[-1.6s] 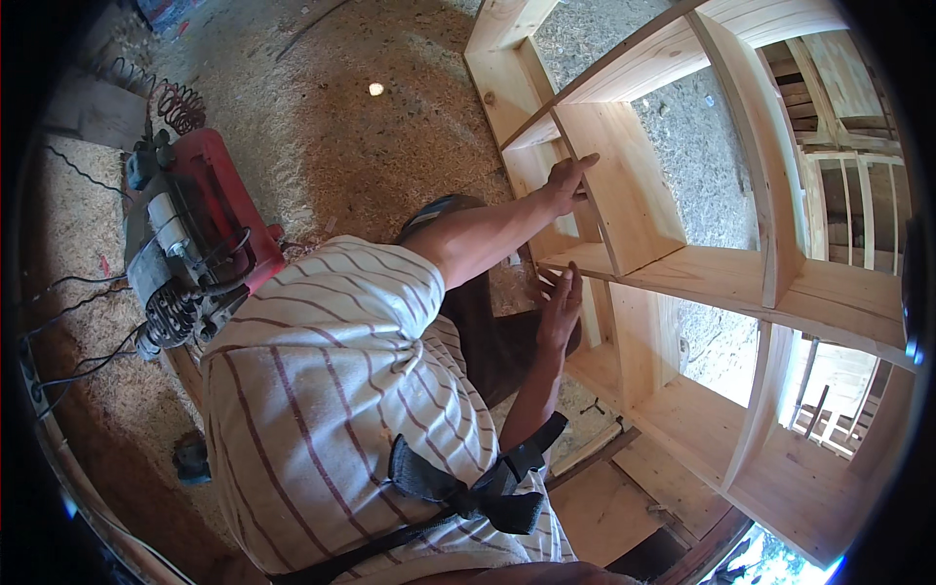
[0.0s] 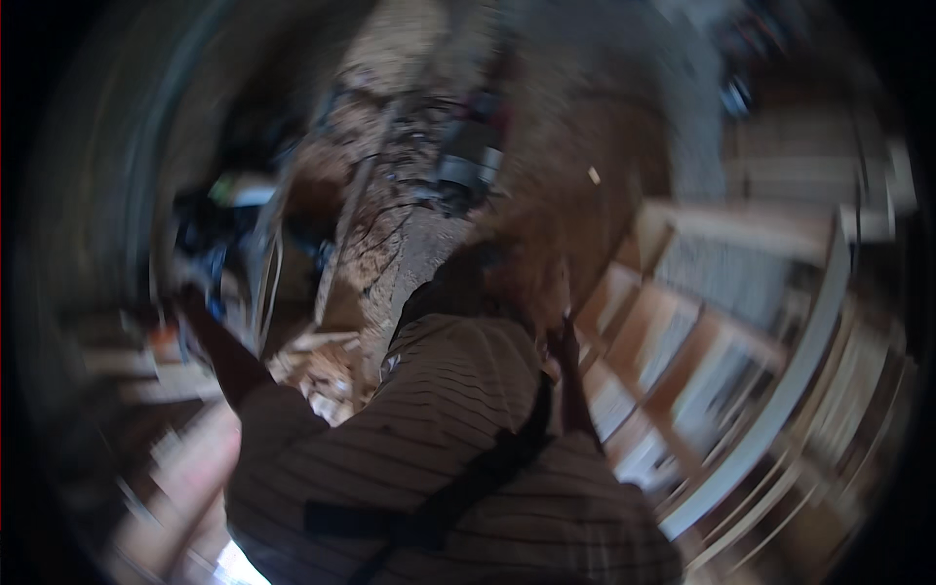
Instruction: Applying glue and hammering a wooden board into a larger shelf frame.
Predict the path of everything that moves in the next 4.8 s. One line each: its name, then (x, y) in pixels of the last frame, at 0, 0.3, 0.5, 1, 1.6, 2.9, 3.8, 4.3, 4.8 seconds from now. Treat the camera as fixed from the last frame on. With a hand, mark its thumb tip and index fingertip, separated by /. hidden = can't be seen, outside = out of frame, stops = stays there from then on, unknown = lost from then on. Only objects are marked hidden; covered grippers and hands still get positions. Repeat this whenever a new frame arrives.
claw hammer with black and red handle: hidden (145, 188) (520, 170) (600, 370) (595, 349) (613, 380) (617, 384) (609, 375) (608, 381)
left hand: (200, 279)/(195, 273) (227, 195)/(232, 205) (510, 240)/(508, 231) (611, 319)/(603, 318) (649, 326)/(653, 326) (647, 322)/(653, 318) (643, 329)/(652, 324) stops
right hand: (548, 328)/(565, 314) (546, 290)/(554, 272) (597, 298)/(597, 268) (589, 364)/(594, 363) (588, 356)/(599, 357) (597, 367)/(606, 373) (612, 374)/(604, 376) (607, 370)/(599, 371) (603, 375)/(596, 376)

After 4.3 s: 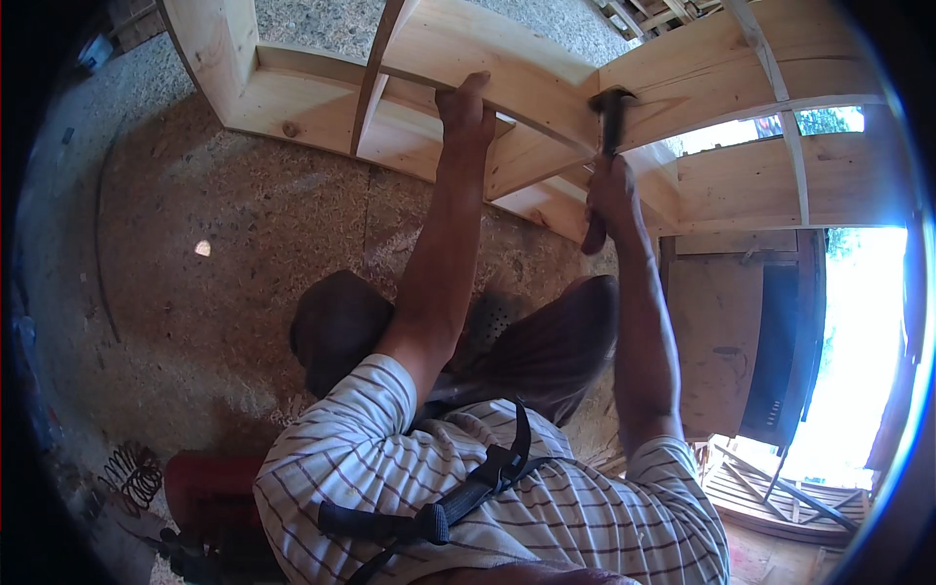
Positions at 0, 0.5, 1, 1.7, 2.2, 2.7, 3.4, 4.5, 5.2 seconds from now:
claw hammer with black and red handle: (608, 149) (615, 147) (624, 138) (610, 150) (619, 148) (613, 153) (609, 167) (607, 152) (619, 122)
short pine shelf board: (494, 70) (492, 72) (493, 75) (492, 81) (493, 82) (495, 88) (516, 106) (497, 91) (499, 81)
left hand: (487, 74)/(459, 58) (485, 77)/(460, 61) (483, 72)/(460, 56) (486, 73)/(465, 59) (483, 69)/(467, 59) (483, 71)/(474, 66) (468, 75)/(463, 73) (463, 76)/(458, 72) (480, 71)/(460, 67)
right hand: (601, 155)/(597, 169) (607, 160)/(605, 173) (609, 145)/(603, 162) (606, 150)/(603, 163) (602, 155)/(594, 166) (606, 158)/(604, 172) (602, 175)/(601, 191) (604, 163)/(596, 177) (604, 124)/(596, 123)

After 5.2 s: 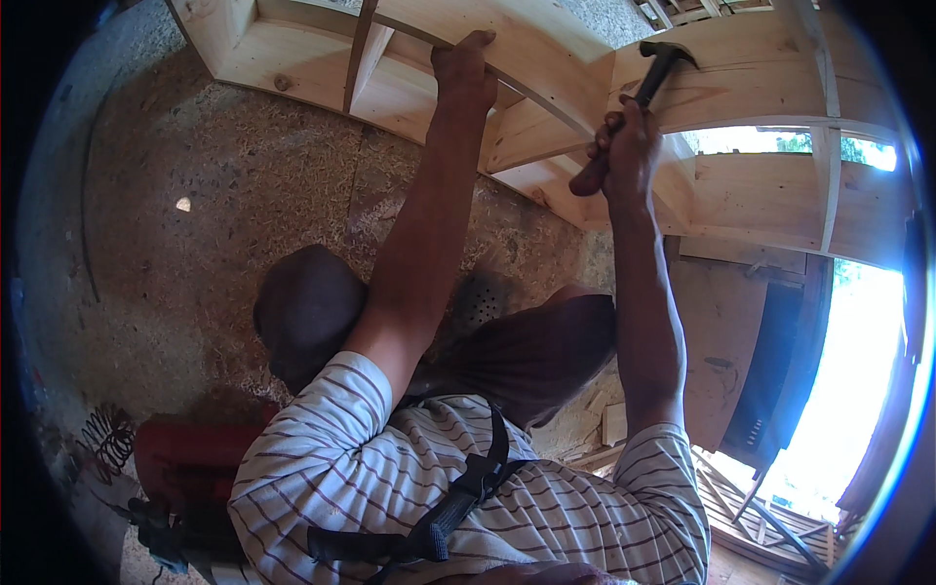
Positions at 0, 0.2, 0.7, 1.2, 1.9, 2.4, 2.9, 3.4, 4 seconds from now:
claw hammer with black and red handle: (641, 102) (650, 127) (617, 206) (609, 222) (556, 211) (574, 190) (484, 117) (420, 111) outside
short pine shelf board: (509, 41) (503, 41) (511, 52) (507, 51) (560, 93) (537, 73) (496, 28) (497, 28) (494, 17)
left hand: (490, 30)/(468, 24) (485, 29)/(460, 21) (475, 33)/(467, 25) (478, 31)/(462, 21) (490, 29)/(489, 30) (502, 52)/(490, 44) (511, 47)/(490, 22) (497, 68)/(506, 60) (517, 50)/(489, 25)
right hand: (624, 103)/(615, 101) (653, 145)/(636, 140) (639, 224)/(635, 201) (638, 235)/(634, 213) (564, 236)/(574, 230) (579, 219)/(589, 209) (519, 148)/(523, 111) (459, 123)/(450, 93) outside

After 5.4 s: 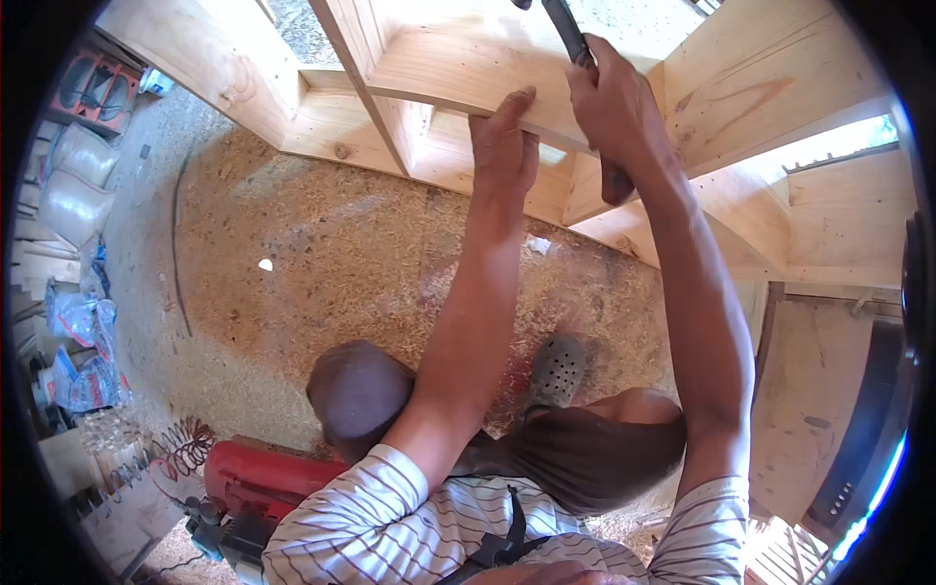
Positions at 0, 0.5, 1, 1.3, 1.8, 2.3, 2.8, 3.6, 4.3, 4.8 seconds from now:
claw hammer with black and red handle: (575, 47) (692, 101) (694, 111) (687, 111) (694, 113) (685, 130) (648, 176) (575, 211) (521, 238) (733, 161)
short pine shelf board: (512, 76) (531, 70) (530, 71) (527, 73) (531, 74) (527, 68) (514, 72) (528, 74) stops
left hand: (535, 91)/(517, 68) (550, 84)/(520, 67) (559, 86)/(541, 70) (559, 88)/(544, 71) (560, 87)/(544, 72) (527, 79)/(517, 69) (502, 75)/(493, 68) (511, 81)/(493, 75) (521, 81)/(506, 79) (529, 76)/(512, 71)
right hand: (580, 67)/(585, 50) (676, 111)/(695, 77) (681, 125)/(702, 93) (683, 120)/(702, 90) (682, 131)/(702, 98) (685, 168)/(702, 145) (659, 235)/(664, 209) (488, 90)/(464, 82) (484, 182)/(488, 145) (742, 245)/(753, 160)

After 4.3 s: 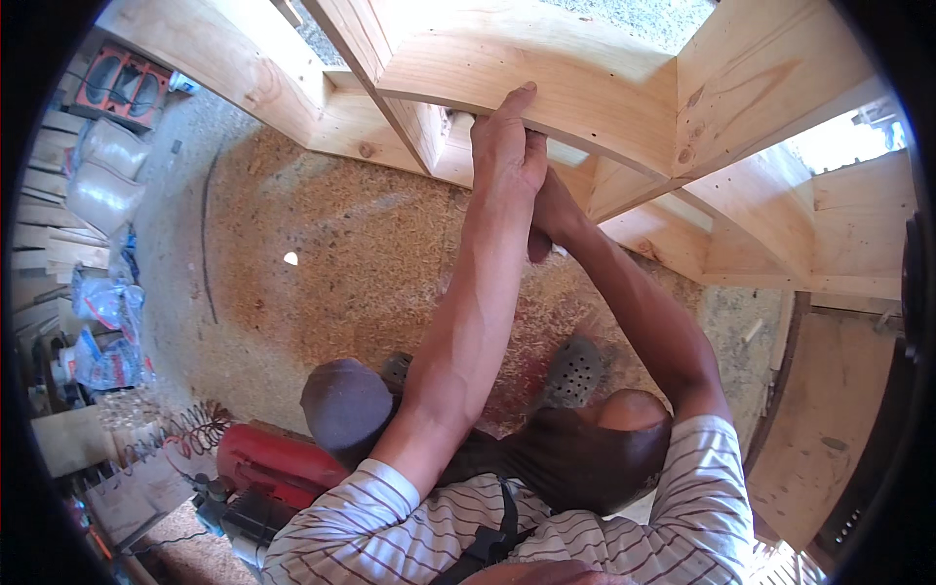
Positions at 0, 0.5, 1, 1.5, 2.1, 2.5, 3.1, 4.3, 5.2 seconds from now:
claw hammer with black and red handle: (535, 241) (739, 156) (493, 155) (444, 210) (450, 132) (462, 195) (505, 162) (470, 194) (419, 158)
left hand: (527, 83)/(515, 82) (535, 78)/(520, 74) (551, 123)/(542, 102) (526, 162)/(545, 137) (539, 154)/(555, 140) (433, 157)/(440, 152) (374, 85)/(372, 64) (329, 98)/(367, 76) (307, 117)/(374, 80)
right hand: (497, 185)/(502, 149) (752, 247)/(760, 154) (540, 224)/(535, 144) (501, 230)/(492, 202) (486, 159)/(489, 136) (518, 235)/(508, 197) (515, 140)/(491, 139) (495, 220)/(490, 185) (481, 177)/(430, 158)

